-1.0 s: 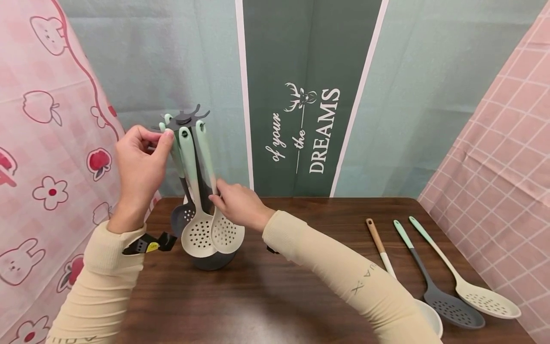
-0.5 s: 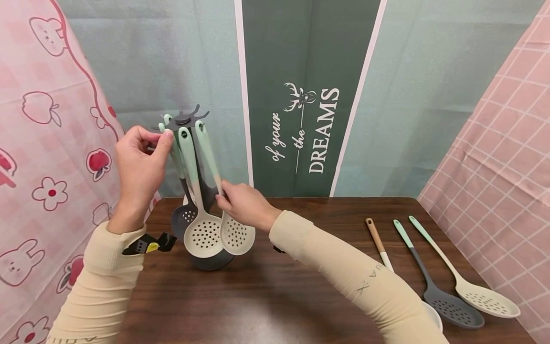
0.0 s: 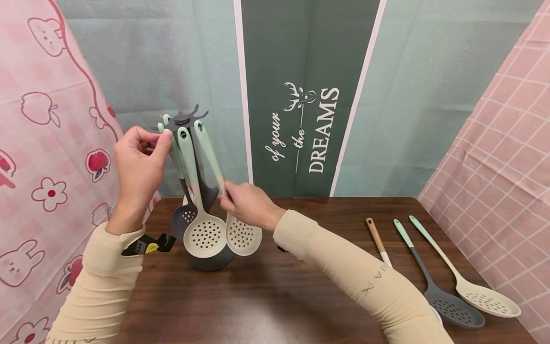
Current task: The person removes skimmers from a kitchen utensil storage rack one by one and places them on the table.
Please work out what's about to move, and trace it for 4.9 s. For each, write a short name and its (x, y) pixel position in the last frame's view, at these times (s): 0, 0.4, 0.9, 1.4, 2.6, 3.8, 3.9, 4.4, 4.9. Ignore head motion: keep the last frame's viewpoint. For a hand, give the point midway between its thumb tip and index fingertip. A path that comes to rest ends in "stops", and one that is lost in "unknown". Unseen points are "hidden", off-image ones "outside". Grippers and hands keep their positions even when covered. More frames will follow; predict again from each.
greenish-cream skimmer with mint handle: (229, 204) (231, 204) (234, 199) (245, 193) (298, 191) (327, 218) (330, 223) (338, 243) (342, 258)
right hand: (228, 199) (229, 197) (234, 195) (246, 188) (301, 180) (328, 205) (331, 209) (338, 228) (343, 244)

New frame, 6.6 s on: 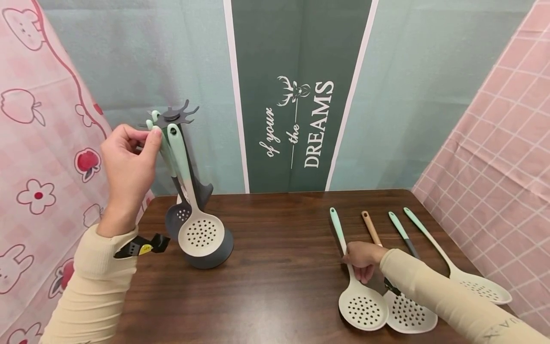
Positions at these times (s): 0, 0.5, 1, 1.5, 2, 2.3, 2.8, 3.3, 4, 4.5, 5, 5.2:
right hand: (356, 268) (359, 271) (361, 271) (361, 272) (361, 272) (359, 271) (360, 271) (359, 271) (355, 257) (345, 235) (338, 208) (332, 204)

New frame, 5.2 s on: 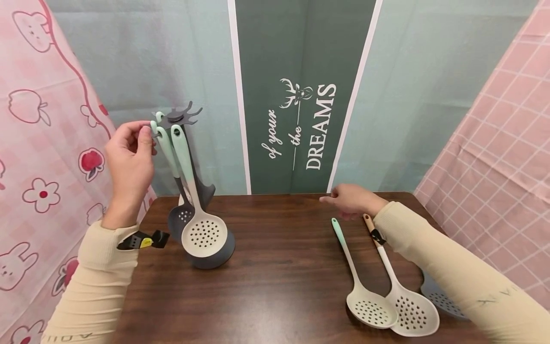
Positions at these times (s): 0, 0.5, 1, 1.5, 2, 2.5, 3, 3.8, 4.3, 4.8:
cream skimmer with mint handle: (196, 201) (196, 201) (196, 201) (196, 201) (196, 201) (196, 201) (196, 201) (196, 201) (196, 201) (209, 201)
right hand: (335, 207) (316, 206) (314, 205) (305, 203) (296, 200) (283, 196) (268, 194) (235, 192) (222, 190) (209, 192)

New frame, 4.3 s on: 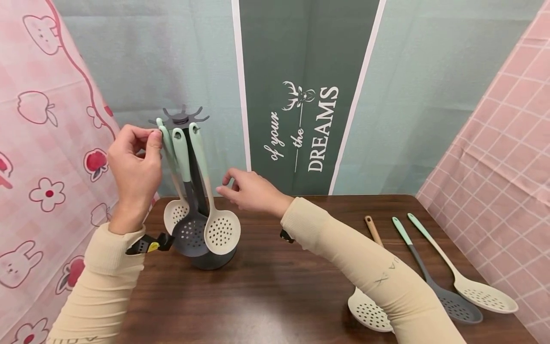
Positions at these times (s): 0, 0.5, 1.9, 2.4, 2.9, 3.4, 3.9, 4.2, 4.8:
cream skimmer with mint handle: (211, 201) (213, 201) (223, 200) (224, 200) (229, 196) (242, 193) (266, 189) (276, 188) (295, 195)
right hand: (224, 191) (211, 193) (218, 198) (220, 196) (226, 194) (241, 192) (264, 184) (275, 181) (296, 183)

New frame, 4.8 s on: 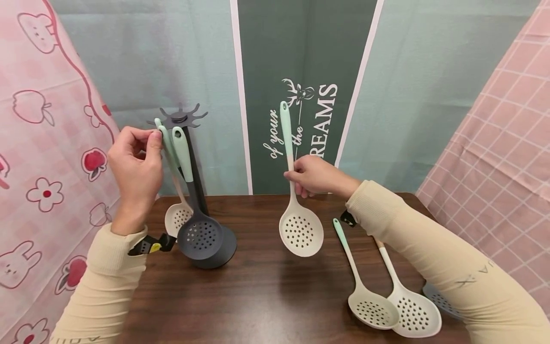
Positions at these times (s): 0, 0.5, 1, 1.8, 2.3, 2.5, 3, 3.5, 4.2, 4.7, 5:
cream skimmer with mint handle: (293, 193) (306, 204) (313, 220) (316, 248) (316, 261) (317, 266) (319, 274) (320, 278) stops
right hand: (295, 182) (309, 191) (316, 206) (318, 233) (318, 247) (319, 252) (321, 261) (322, 266) stops

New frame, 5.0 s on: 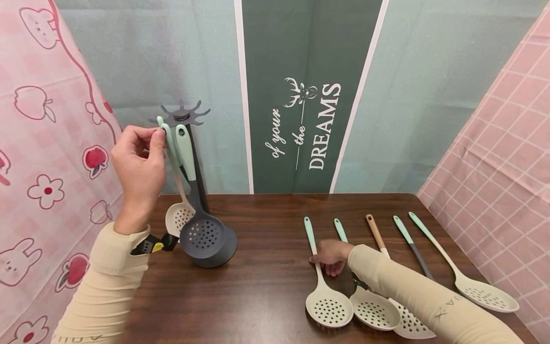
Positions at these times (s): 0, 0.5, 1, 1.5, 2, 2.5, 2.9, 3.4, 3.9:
dark gray round skimmer with mint handle: (197, 202) (197, 202) (197, 202) (197, 202) (197, 202) (197, 202) (197, 202) (214, 198) (213, 198)
left hand: (161, 128) (161, 125) (165, 123) (170, 128) (166, 132) (147, 119) (157, 122) stops
right hand: (323, 267) (320, 258) (309, 245) (289, 235) (273, 225) (252, 207) (230, 195) (208, 189) (207, 196)

